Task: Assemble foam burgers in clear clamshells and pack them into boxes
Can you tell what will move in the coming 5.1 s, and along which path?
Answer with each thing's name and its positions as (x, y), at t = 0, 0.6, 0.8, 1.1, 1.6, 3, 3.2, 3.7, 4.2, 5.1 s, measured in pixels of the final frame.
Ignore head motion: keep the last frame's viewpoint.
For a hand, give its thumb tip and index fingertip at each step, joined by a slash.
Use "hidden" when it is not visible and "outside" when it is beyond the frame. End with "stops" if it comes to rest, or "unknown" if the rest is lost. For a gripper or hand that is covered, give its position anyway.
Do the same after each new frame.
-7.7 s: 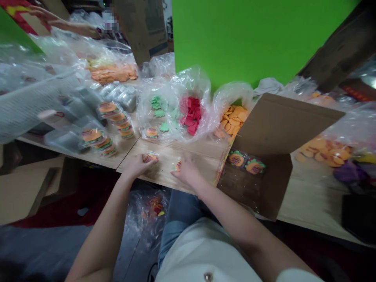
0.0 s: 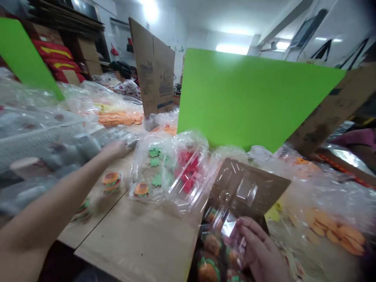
clear plastic divider sheet: (220, 196) outside outside (286, 265) outside (247, 271) (245, 270) (248, 277) (253, 271) (248, 272)
left hand: (139, 144)/(137, 145) outside/(214, 239) (232, 276)/(217, 230) outside/(215, 230) (230, 232)/(224, 213) (208, 280)/(209, 251) (207, 273)/(212, 254) (218, 274)/(217, 254) outside/(224, 252) outside/(212, 277)
right hand: (244, 229)/(239, 225) outside (298, 276)/(299, 246) (320, 274)/(323, 260) outside/(365, 270) (263, 228)/(263, 216) (256, 229)/(259, 224) (234, 225)/(237, 216) outside/(260, 259) outside/(268, 281)

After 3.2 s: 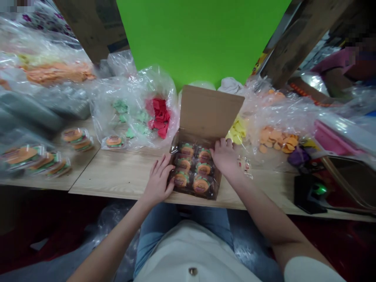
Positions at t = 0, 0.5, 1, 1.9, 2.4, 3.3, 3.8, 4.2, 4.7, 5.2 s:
foam burger in clear clamshell: (21, 155) (21, 155) (21, 155) (21, 155) (21, 155) (6, 157) (120, 170) (208, 140) (210, 144) (208, 146)
foam burger in clear clamshell: (42, 162) (42, 162) (42, 162) (42, 162) (42, 162) (41, 159) (40, 158) (119, 149) (193, 141) (188, 143)
left hand: (173, 179)/(176, 169) (180, 178)/(181, 169) (186, 191)/(186, 166) (177, 191)/(178, 181) (178, 200)/(181, 182) (27, 164)/(11, 139) (72, 169)/(57, 152) unknown
right hand: (213, 147)/(216, 144) (195, 149)/(199, 143) (207, 180)/(213, 164) (214, 188)/(218, 175) (213, 182)/(216, 167) (86, 157)/(81, 151) (114, 174)/(119, 165) (211, 143)/(212, 131) (213, 147)/(214, 134) (208, 179)/(205, 165)

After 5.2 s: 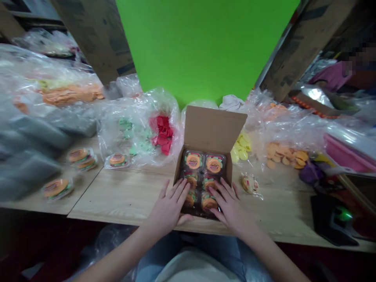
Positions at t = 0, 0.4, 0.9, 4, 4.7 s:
foam burger in clear clamshell: (56, 188) (46, 192) (134, 191) (216, 181) (216, 181)
foam burger in clear clamshell: (87, 163) (87, 163) (87, 163) (154, 189) (190, 196)
foam burger in clear clamshell: (117, 160) (117, 160) (117, 160) (218, 204) (215, 204)
left hand: (194, 221)/(193, 188) (75, 184)/(42, 180) (141, 205)/(117, 181) (163, 204)/(152, 177) (190, 210)/(197, 188)
right hand: (215, 205)/(212, 188) (200, 196)/(190, 187) (132, 202)/(136, 183) (224, 214)/(225, 195) (228, 215)/(228, 193)

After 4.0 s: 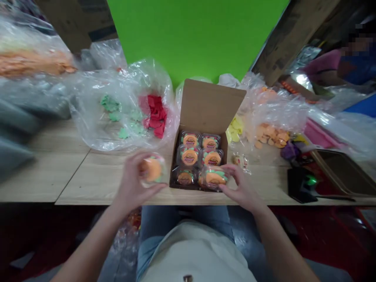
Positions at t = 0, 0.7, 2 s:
foam burger in clear clamshell: (152, 169) (189, 173) (188, 177)
left hand: (163, 182)/(149, 156) (190, 185)/(196, 164) (173, 183)/(170, 169)
right hand: (221, 184)/(223, 169) (225, 185)/(224, 167) (237, 166)/(233, 159)

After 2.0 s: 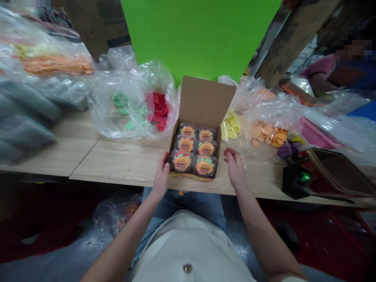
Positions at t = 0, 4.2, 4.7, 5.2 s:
yellow cardboard burger display box: (197, 137) (185, 155) (176, 169) (176, 152)
right hand: (226, 153)/(224, 148) (203, 158)/(210, 144) (196, 143)/(192, 136) (189, 153)/(200, 118)

